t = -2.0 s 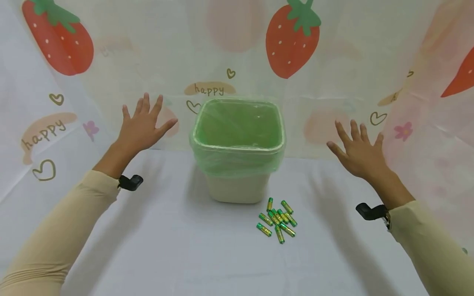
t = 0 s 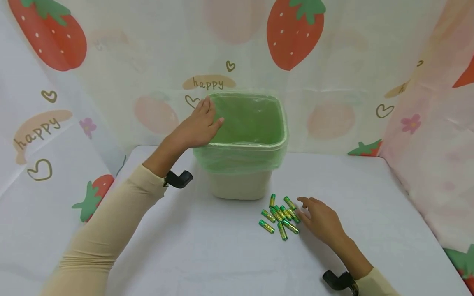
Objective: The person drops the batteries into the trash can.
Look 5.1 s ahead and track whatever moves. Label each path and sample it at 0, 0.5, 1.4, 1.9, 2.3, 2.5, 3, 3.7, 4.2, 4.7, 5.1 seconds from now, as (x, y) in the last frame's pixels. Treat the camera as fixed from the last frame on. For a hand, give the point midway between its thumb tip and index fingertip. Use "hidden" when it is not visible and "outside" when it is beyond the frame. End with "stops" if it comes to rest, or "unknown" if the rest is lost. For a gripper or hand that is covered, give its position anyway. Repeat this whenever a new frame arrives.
green and gold battery: (290, 203) (290, 203) (288, 202) (291, 198) (295, 194) (298, 191) (310, 174) (305, 138) (274, 123) (255, 123) (248, 126)
right hand: (290, 202) (289, 208) (286, 203) (290, 200) (293, 193) (296, 188) (306, 169) (301, 133) (272, 117) (251, 118) (242, 121)

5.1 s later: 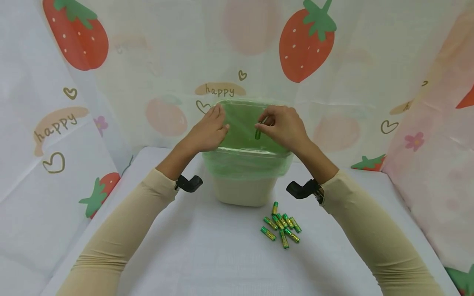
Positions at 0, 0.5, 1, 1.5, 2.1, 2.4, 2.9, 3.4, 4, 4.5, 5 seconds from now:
right hand: (253, 127) (258, 128) (277, 134) (292, 145) (294, 173) (294, 186) (293, 209) (294, 218) (292, 221) stops

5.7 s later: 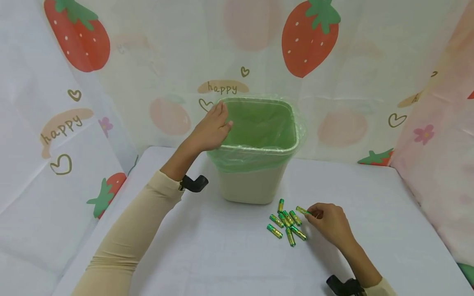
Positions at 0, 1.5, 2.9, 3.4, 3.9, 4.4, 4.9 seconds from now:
green and gold battery: (304, 211) (296, 174) (266, 128) (262, 126) hidden hidden hidden
right hand: (299, 211) (294, 175) (265, 127) (260, 125) (260, 120) (269, 122) (280, 129)

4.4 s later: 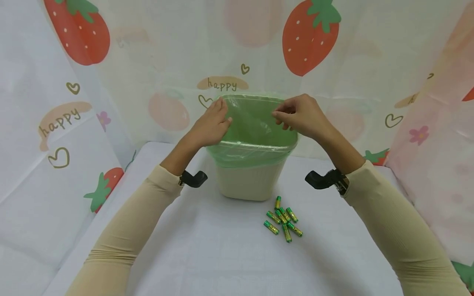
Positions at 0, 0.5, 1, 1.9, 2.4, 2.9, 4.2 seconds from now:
right hand: (268, 120) (279, 127) (290, 141) (294, 184) (293, 204) (290, 217) (289, 228)

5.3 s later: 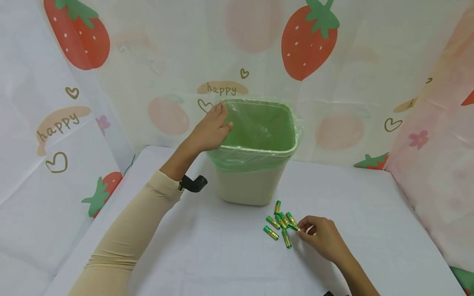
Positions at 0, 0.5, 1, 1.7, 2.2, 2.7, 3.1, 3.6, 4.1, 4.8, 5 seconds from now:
green and gold battery: (293, 228) (292, 223) (290, 218) (284, 206) (278, 191) (275, 165) (269, 146) (260, 129) (261, 113) (257, 115) (256, 135)
right hand: (290, 225) (287, 222) (285, 217) (279, 208) (274, 194) (273, 168) (266, 151) (258, 134) (259, 119) (253, 117) (253, 116)

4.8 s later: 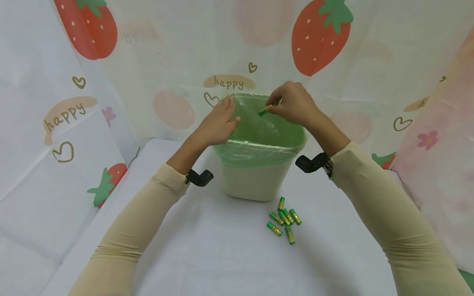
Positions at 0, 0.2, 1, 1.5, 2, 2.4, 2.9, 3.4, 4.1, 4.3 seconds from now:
green and gold battery: (265, 110) (264, 131) hidden hidden hidden hidden hidden hidden hidden hidden
right hand: (261, 112) (261, 112) (282, 114) (294, 129) (299, 151) (301, 170) (299, 188) (296, 200) (290, 210) (291, 211)

